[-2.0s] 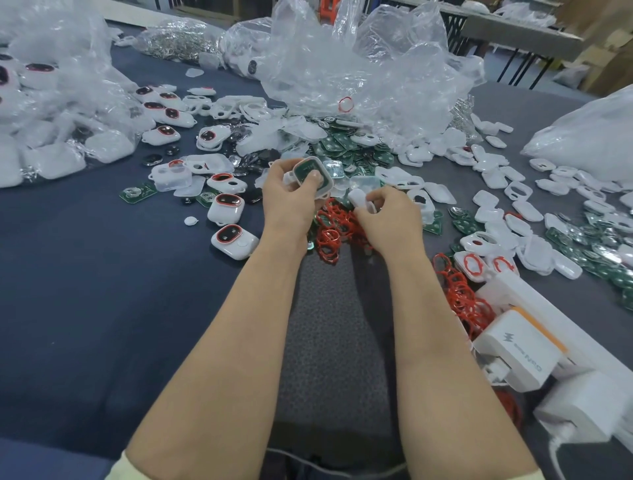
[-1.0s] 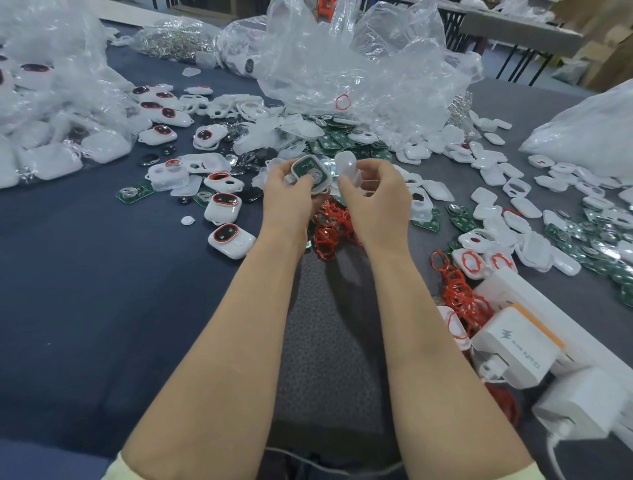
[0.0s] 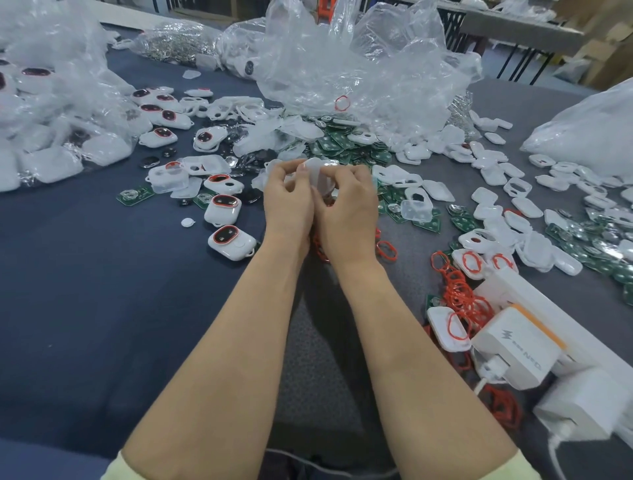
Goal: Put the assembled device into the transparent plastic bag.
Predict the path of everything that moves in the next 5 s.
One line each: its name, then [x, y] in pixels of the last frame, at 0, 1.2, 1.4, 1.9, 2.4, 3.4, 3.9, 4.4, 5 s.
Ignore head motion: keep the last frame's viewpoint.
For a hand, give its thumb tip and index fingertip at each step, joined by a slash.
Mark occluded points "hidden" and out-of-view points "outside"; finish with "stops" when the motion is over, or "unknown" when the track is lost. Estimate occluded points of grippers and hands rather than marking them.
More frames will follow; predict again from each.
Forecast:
white device shell with green circuit board: [315, 175] [352, 179] [352, 183] [341, 171] [332, 183] [338, 169] [340, 171] [341, 172] [345, 182]
white plastic back cover: [318, 174] [352, 178] [352, 182] [341, 169] [333, 181] hidden hidden hidden hidden
left hand: [301, 168]/[306, 166] [344, 184]/[342, 187] [342, 182]/[338, 186] [339, 182]/[330, 181] [321, 171]/[325, 170] [329, 179]/[330, 168] [324, 175]/[330, 169] [323, 179]/[331, 169] [331, 179]/[337, 173]
right hand: [309, 179]/[319, 180] [365, 175]/[363, 166] [364, 177]/[365, 172] [342, 183]/[346, 182] [333, 188]/[330, 183] [347, 174]/[347, 162] [342, 180]/[340, 170] [337, 182]/[344, 175] [348, 175]/[347, 178]

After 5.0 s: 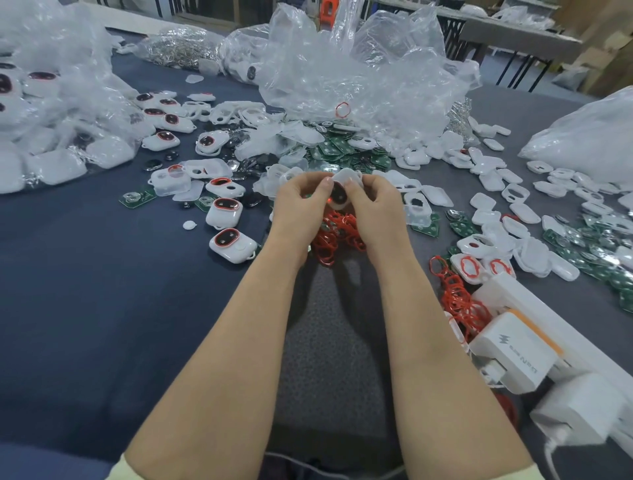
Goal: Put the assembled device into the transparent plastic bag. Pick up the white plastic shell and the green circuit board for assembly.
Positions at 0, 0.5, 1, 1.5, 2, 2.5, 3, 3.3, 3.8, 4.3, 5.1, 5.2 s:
white device shell with green circuit board: [343, 187] [250, 141] [1, 103] hidden hidden hidden hidden hidden hidden hidden hidden hidden
white shell with empty red rim: [171, 175] [171, 175] [171, 175] [167, 165] [208, 144] [161, 164] [168, 166] [169, 167] [152, 184] stops
white shell with red-rimmed black lens: [226, 188] [226, 188] [226, 188] [226, 188] [226, 188] [226, 188] [210, 167] [217, 168] stops
white front shell with openings: hidden hidden hidden hidden hidden hidden hidden hidden [270, 149] [252, 142] [304, 145] [298, 154]
left hand: [329, 184]/[335, 179] [243, 134]/[236, 129] outside [124, 135]/[128, 126] [196, 149]/[201, 139] [149, 160]/[151, 154] [167, 154]/[172, 143] [162, 150]/[161, 137] [220, 145]/[223, 136] [242, 148]/[241, 144] [287, 144]/[286, 146] [299, 153]/[296, 150]
right hand: [347, 180]/[346, 183] [256, 148]/[263, 159] [28, 102]/[38, 92] [202, 171]/[199, 172] [228, 142]/[229, 134] [242, 192]/[242, 186] [218, 182]/[214, 175] [277, 148]/[274, 133] [272, 154]/[270, 147] [261, 148]/[258, 147] [315, 141]/[310, 139] [338, 159]/[337, 157]

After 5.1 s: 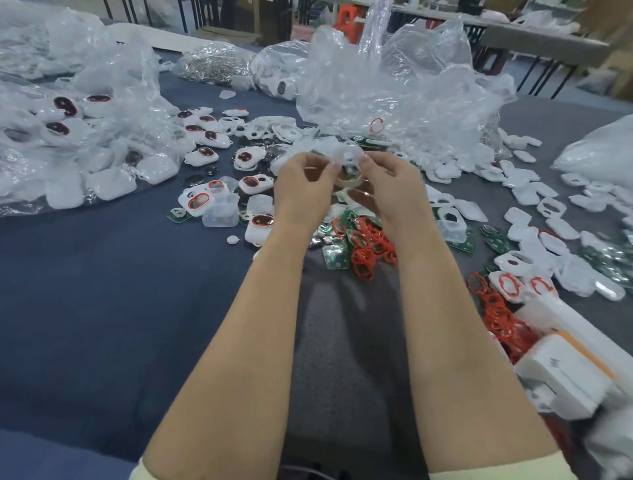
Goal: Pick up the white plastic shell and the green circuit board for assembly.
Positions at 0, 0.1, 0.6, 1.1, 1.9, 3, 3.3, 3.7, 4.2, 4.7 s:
white front shell with openings: [346, 163] [340, 172] [356, 184] [362, 183] [348, 188] [373, 191] stops
red oval ring: hidden hidden [370, 208] [368, 202] [362, 192] [376, 200] [377, 200] [377, 202] [379, 202] [374, 201]
left hand: [330, 163]/[328, 164] [341, 171]/[338, 168] [353, 188]/[346, 184] [365, 192]/[361, 191] [358, 196]/[350, 200] [362, 191]/[367, 192] [363, 194]/[369, 193] [363, 196]/[370, 197] [373, 194]/[373, 197] [366, 195]/[366, 195]
right hand: [356, 159]/[351, 157] [379, 176]/[378, 175] [367, 216]/[369, 217] [372, 198]/[373, 195] [364, 196]/[367, 174] [385, 193]/[386, 195] [385, 195]/[385, 196] [384, 195]/[383, 199] [387, 194]/[385, 198] [378, 198]/[373, 200]

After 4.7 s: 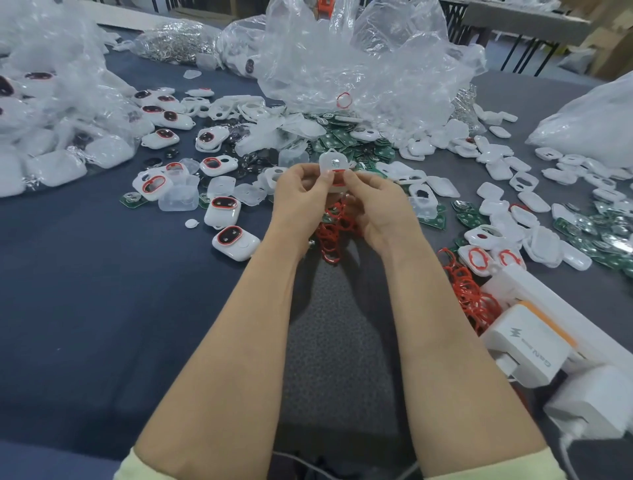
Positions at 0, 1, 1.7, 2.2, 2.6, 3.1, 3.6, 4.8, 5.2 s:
white front shell with openings: [334, 170] [347, 167] [192, 124] [207, 136] [289, 149] [322, 157] [329, 159] [336, 166] [331, 165]
red oval ring: [338, 178] hidden [204, 133] [220, 146] [294, 158] hidden hidden [332, 162] [332, 160]
black oval lens: hidden hidden hidden hidden [339, 165] [332, 169] [324, 170] [332, 162] [332, 160]
left hand: [329, 173]/[330, 172] [342, 178]/[347, 177] [209, 137]/[211, 138] [205, 141]/[217, 142] [278, 150]/[291, 153] [313, 167]/[320, 161] [328, 175]/[329, 167] [321, 180]/[312, 137] [311, 164]/[316, 151]
right hand: [342, 175]/[338, 177] [350, 161]/[342, 165] [266, 161]/[258, 156] [274, 144]/[267, 139] [346, 156]/[331, 149] [338, 164]/[339, 160] [332, 164]/[342, 155] [345, 175]/[345, 161] [349, 181]/[345, 166]

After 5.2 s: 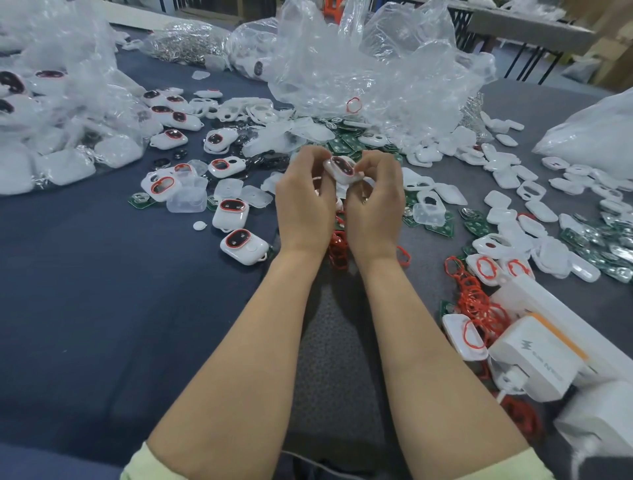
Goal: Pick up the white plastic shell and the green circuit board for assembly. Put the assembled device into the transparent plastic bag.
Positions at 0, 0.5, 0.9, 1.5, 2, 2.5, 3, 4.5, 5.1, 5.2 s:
white front shell with openings: [342, 170] [336, 170] [345, 177] [334, 173] [348, 172] [347, 173] [328, 166] [246, 153] [247, 155] [257, 154]
black oval lens: [343, 165] [335, 170] [349, 169] [352, 171] [348, 171] [344, 172] hidden [242, 148] [244, 151] [253, 149]
small white button: hidden hidden hidden hidden hidden hidden hidden [283, 217] [309, 199] [313, 196]
left hand: [322, 169]/[327, 156] [327, 169]/[330, 169] [344, 166]/[349, 171] [323, 162]/[327, 169] [336, 166]/[343, 168] [343, 175]/[343, 173] [321, 165]/[322, 167] [240, 154]/[233, 149] [243, 154]/[234, 155] [252, 153]/[242, 155]
right hand: [359, 187]/[356, 172] [342, 172]/[343, 172] [350, 172]/[346, 160] [356, 166]/[359, 154] [353, 167]/[354, 166] [352, 171]/[354, 167] [335, 168]/[333, 165] [283, 213]/[283, 207] [286, 206]/[283, 204] [297, 192]/[292, 196]

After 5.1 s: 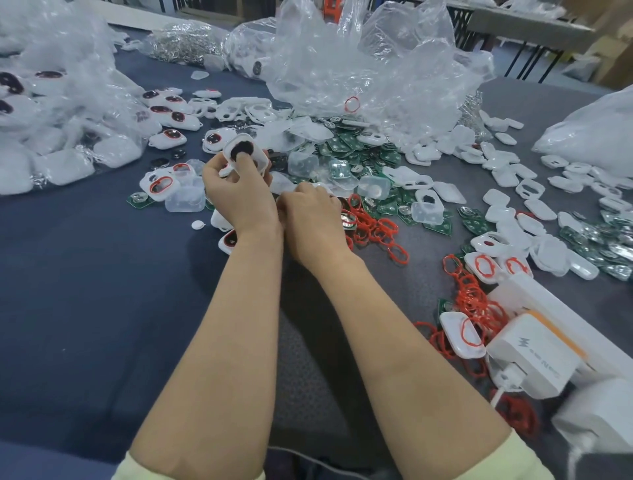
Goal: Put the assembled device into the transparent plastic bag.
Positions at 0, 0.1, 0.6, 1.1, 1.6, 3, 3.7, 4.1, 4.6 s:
white front shell with openings: [245, 154] [255, 153] [323, 165] [336, 166] [341, 167] [291, 161] [261, 157] [262, 156] [248, 153]
black oval lens: [242, 150] [251, 148] [322, 162] [335, 162] [341, 164] [288, 157] [258, 153] [258, 152] [244, 148]
small white button: [307, 199] [311, 195] [336, 179] [340, 177] hidden hidden hidden hidden hidden
white shell with red rim: hidden hidden hidden hidden hidden [322, 200] [333, 188] hidden hidden
left hand: [241, 154]/[232, 155] [250, 153]/[240, 154] [322, 175]/[313, 160] [334, 175]/[329, 156] [335, 183]/[332, 161] [291, 173]/[279, 155] [261, 166]/[249, 157] [266, 159]/[253, 156] [251, 161]/[234, 157]
right hand: [284, 205]/[281, 203] [295, 191]/[290, 195] [336, 181]/[334, 175] [344, 178]/[342, 170] [342, 178]/[357, 171] [350, 200]/[350, 198] [343, 195]/[344, 186] [307, 214]/[307, 209] [311, 205]/[296, 187]

